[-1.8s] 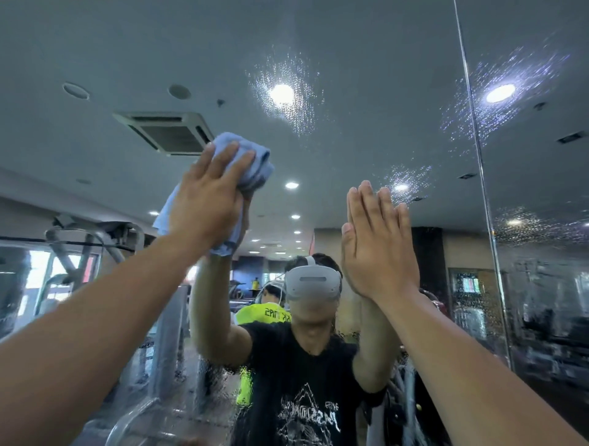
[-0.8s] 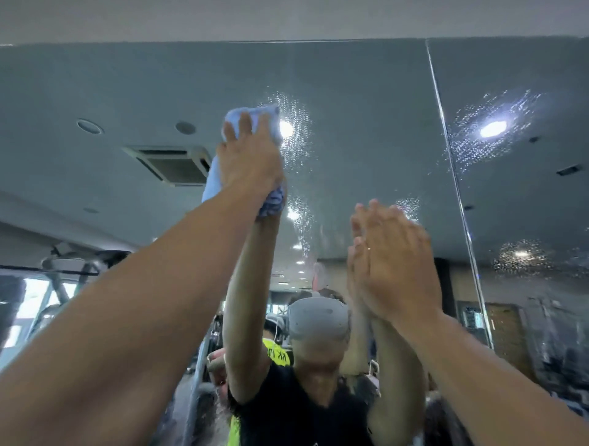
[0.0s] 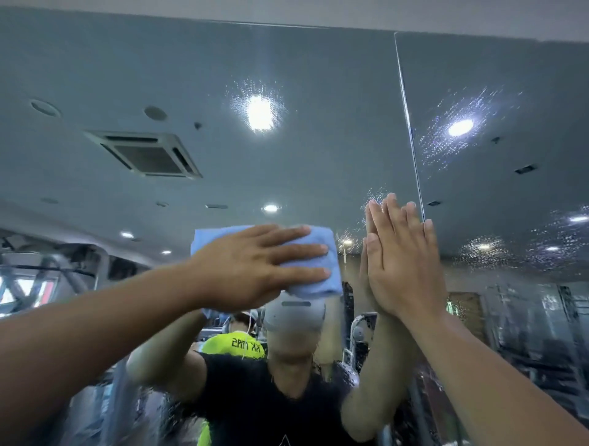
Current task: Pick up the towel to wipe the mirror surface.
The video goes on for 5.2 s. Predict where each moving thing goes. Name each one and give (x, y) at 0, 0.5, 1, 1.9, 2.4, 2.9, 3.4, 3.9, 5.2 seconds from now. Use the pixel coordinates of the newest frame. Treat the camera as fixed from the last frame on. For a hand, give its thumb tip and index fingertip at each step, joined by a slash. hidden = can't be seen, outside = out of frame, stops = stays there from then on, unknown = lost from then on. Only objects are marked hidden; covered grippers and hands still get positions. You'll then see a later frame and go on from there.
light blue towel: (267, 261) (276, 223) (253, 189) (286, 146) (335, 276) (341, 164) (347, 139) (368, 248) (365, 275)
left hand: (282, 279)/(316, 265) (293, 241)/(320, 223) (262, 192)/(287, 174) (300, 138)/(317, 119) (350, 293)/(381, 278) (364, 156)/(370, 132) (365, 135)/(370, 102) (383, 263)/(410, 245) (386, 289)/(411, 266)
right hand: (375, 235)/(377, 201) (377, 234)/(377, 202) (377, 235)/(378, 202) (402, 236)/(397, 203) (440, 248)/(434, 216) (441, 249)/(441, 217) (440, 250)/(443, 216) (453, 255)/(447, 219) (449, 258)/(446, 220)

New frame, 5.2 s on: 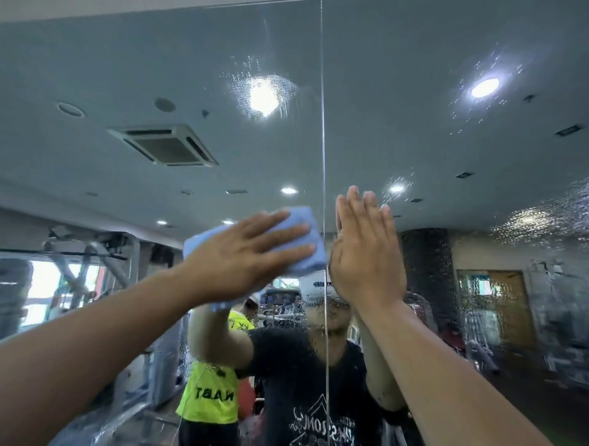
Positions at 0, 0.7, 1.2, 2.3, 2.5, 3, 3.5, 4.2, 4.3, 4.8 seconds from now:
light blue towel: (258, 250) (252, 298) (263, 253) (248, 395) (257, 302) (255, 398) (228, 306) (162, 299) (166, 343) (118, 302)
left hand: (281, 263)/(305, 240) (268, 308)/(302, 306) (290, 260)/(306, 238) (260, 414)/(300, 420) (271, 311)/(307, 301) (272, 413)/(309, 401) (254, 304)/(254, 258) (188, 294)/(187, 253) (199, 348)/(205, 298) (144, 288)/(143, 252)
right hand: (344, 232)/(349, 194) (350, 232)/(348, 197) (346, 240)/(345, 203) (353, 320)/(358, 277) (352, 320)/(358, 276) (352, 316)/(358, 275) (347, 319)/(355, 278) (258, 323)/(271, 281) (257, 320)/(278, 282) (260, 324)/(277, 284)

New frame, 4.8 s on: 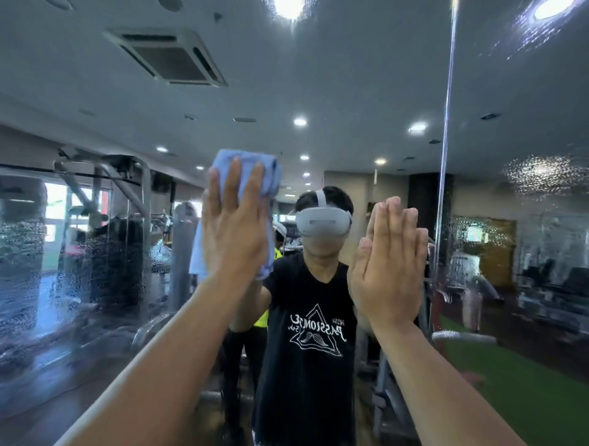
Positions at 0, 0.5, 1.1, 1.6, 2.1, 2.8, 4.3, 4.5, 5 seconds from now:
light blue towel: (237, 211) (207, 289) (265, 290) (236, 215) (197, 275) (205, 301) (187, 237) (150, 306) (124, 218)
left hand: (261, 200)/(255, 164) (223, 297)/(235, 256) (273, 299)/(301, 267) (256, 212)/(255, 170) (219, 277)/(217, 235) (226, 302)/(236, 273) (207, 240)/(210, 198) (167, 311)/(179, 276) (150, 214)/(135, 169)
right hand: (372, 240)/(391, 204) (373, 241)/(392, 205) (373, 242)/(393, 204) (374, 242)/(392, 206) (374, 241)/(392, 205) (374, 241)/(392, 206) (270, 240)/(284, 205) (231, 251)/(243, 216) (220, 257)/(229, 222)

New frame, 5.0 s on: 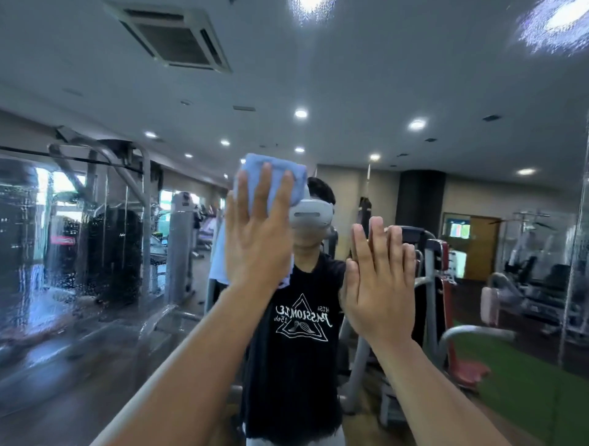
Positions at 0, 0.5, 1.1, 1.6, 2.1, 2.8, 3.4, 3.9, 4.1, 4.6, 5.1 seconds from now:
light blue towel: (260, 219) (206, 299) (263, 294) (200, 219) (192, 300) (247, 303) (269, 217) (175, 253) (238, 211) (192, 299) (249, 212)
left hand: (280, 215)/(280, 169) (227, 308)/(236, 270) (269, 296)/(296, 263) (225, 209)/(221, 170) (205, 316)/(219, 270) (251, 309)/(286, 284) (282, 224)/(305, 184) (194, 254)/(197, 210) (257, 212)/(267, 164) (201, 309)/(216, 265) (272, 206)/(275, 169)

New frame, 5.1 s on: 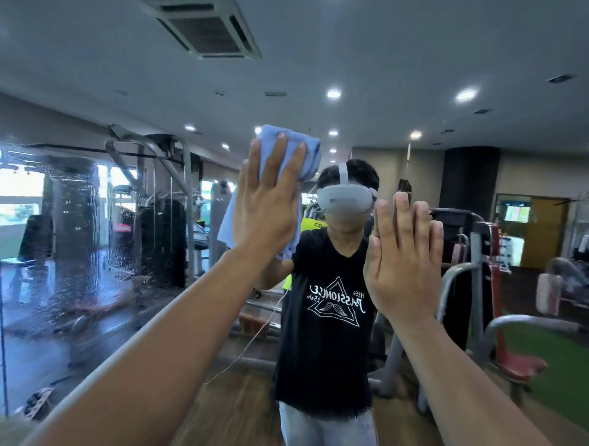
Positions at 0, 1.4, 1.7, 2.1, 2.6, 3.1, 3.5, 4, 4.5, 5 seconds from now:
light blue towel: (271, 189) (185, 208) (111, 194) (111, 224) (157, 272) (152, 187) (154, 277) (138, 243) (109, 195) (107, 251)
left hand: (292, 182)/(295, 145) (204, 208)/(206, 173) (126, 189)/(118, 156) (123, 213)/(117, 183) (178, 276)/(171, 242) (168, 182)/(160, 144) (174, 280)/(177, 248) (156, 244)/(153, 209) (118, 192)/(114, 156) (126, 252)/(129, 217)
right hand: (382, 238)/(393, 200) (259, 221)/(274, 184) (208, 222)/(213, 186) (206, 224)/(215, 189) (206, 223)/(213, 189) (205, 223)/(212, 190) (208, 224)/(214, 190) stops

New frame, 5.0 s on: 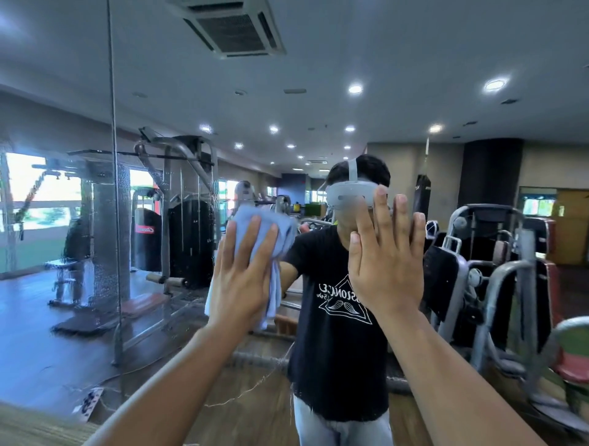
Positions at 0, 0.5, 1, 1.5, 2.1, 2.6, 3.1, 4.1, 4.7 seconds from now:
light blue towel: (250, 263) (282, 294) (275, 221) (230, 234) (231, 271) (280, 265) (236, 215) (267, 282) (268, 293)
left hand: (268, 263)/(270, 226) (296, 300)/(316, 278) (289, 230)/(319, 209) (237, 240)/(257, 213) (239, 277)/(262, 255) (294, 267)/(315, 239) (255, 208)/(251, 169) (280, 289)/(292, 258) (280, 299)/(289, 268)

